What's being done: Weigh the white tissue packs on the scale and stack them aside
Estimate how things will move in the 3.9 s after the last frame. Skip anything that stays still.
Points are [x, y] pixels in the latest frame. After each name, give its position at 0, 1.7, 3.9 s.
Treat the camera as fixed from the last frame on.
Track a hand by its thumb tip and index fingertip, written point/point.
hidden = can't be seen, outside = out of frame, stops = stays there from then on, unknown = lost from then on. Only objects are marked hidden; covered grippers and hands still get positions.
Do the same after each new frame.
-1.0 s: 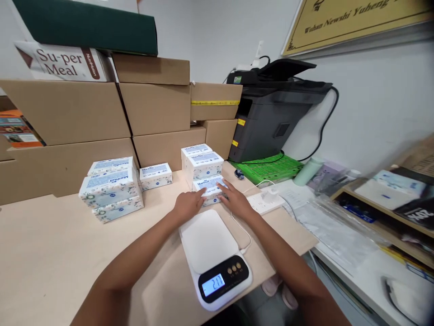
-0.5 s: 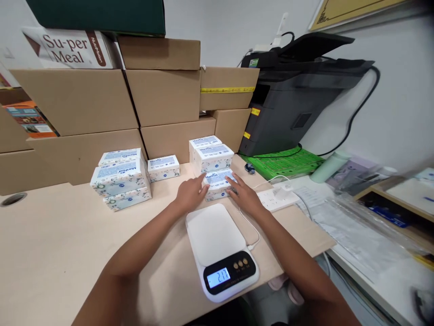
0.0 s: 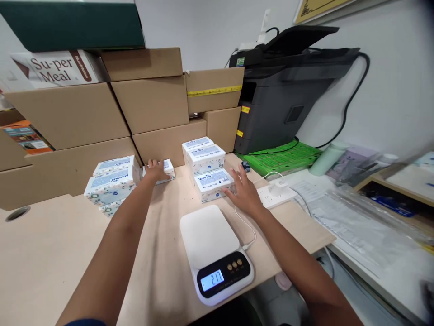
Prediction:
white Manhua tissue pack: [161, 172] [167, 168] [215, 223]
left hand: [176, 178]/[162, 160] [152, 163]/[162, 164] unknown
right hand: [224, 187]/[229, 167] [171, 153]/[176, 144] [251, 187]/[234, 184]

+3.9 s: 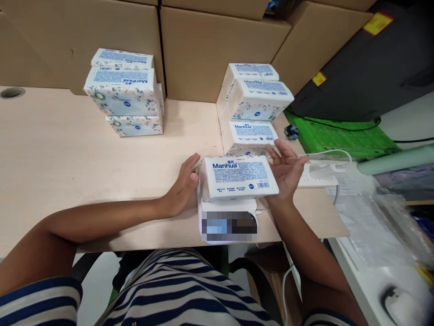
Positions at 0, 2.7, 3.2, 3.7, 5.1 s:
white Manhua tissue pack: [239, 177] [255, 119] [260, 118] [263, 117] [271, 123]
white Manhua tissue pack: [124, 91] [124, 91] [124, 91] [124, 91] [100, 74]
right hand: [310, 151]/[277, 141] [266, 125]/[288, 112] [265, 128]/[293, 114] [266, 127]/[305, 115] [135, 65]/[132, 54]

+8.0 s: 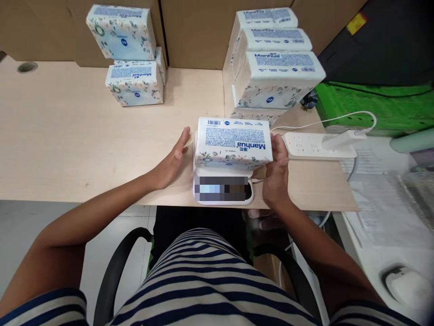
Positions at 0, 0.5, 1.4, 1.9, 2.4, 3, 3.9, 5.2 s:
white Manhua tissue pack: [235, 143] [232, 144] hidden [369, 32] [319, 42] [282, 50] [291, 69] [314, 50]
right hand: [283, 161]/[273, 132] [282, 162]/[274, 132] outside [397, 4]/[384, 13] unknown

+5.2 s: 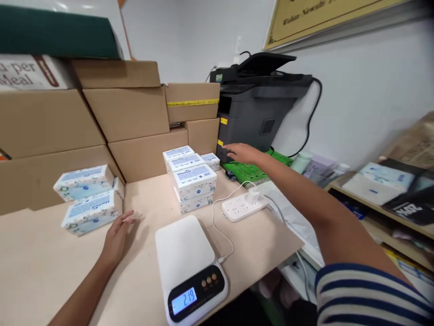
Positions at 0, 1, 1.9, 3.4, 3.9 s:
white Manhua tissue pack: [92, 212] [83, 220] [184, 234] [187, 237] [187, 237]
left hand: [132, 214]/[132, 211] [18, 234]/[74, 210] [140, 248]/[152, 222] [106, 250]/[120, 218] [64, 278]/[94, 233]
right hand: [228, 155]/[221, 150] [88, 202]/[94, 187] unknown

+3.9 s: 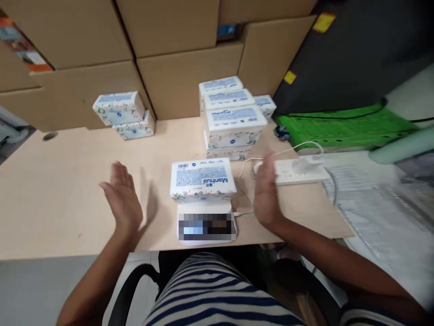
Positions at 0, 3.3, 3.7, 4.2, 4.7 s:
white Manhua tissue pack: [119, 108] [168, 167] [200, 183] stops
right hand: [251, 182]/[259, 147] [189, 208]/[192, 162] [218, 200]/[242, 168] [247, 155]/[240, 143] [243, 176]/[233, 151]

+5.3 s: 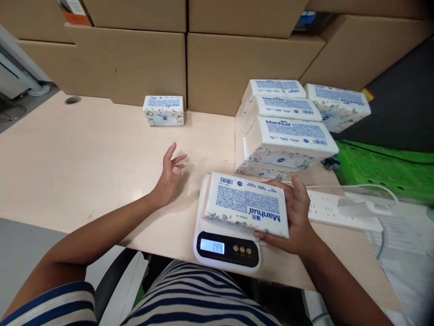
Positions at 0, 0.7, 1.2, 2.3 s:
white Manhua tissue pack: [245, 206] [241, 209] [237, 209] [245, 208]
left hand: [177, 168]/[177, 142] [175, 167]/[180, 147] [176, 176]/[184, 153] [186, 215]/[186, 163]
right hand: [251, 231]/[298, 178] [252, 231]/[288, 181] [291, 241]/[307, 178] [293, 253]/[290, 191]

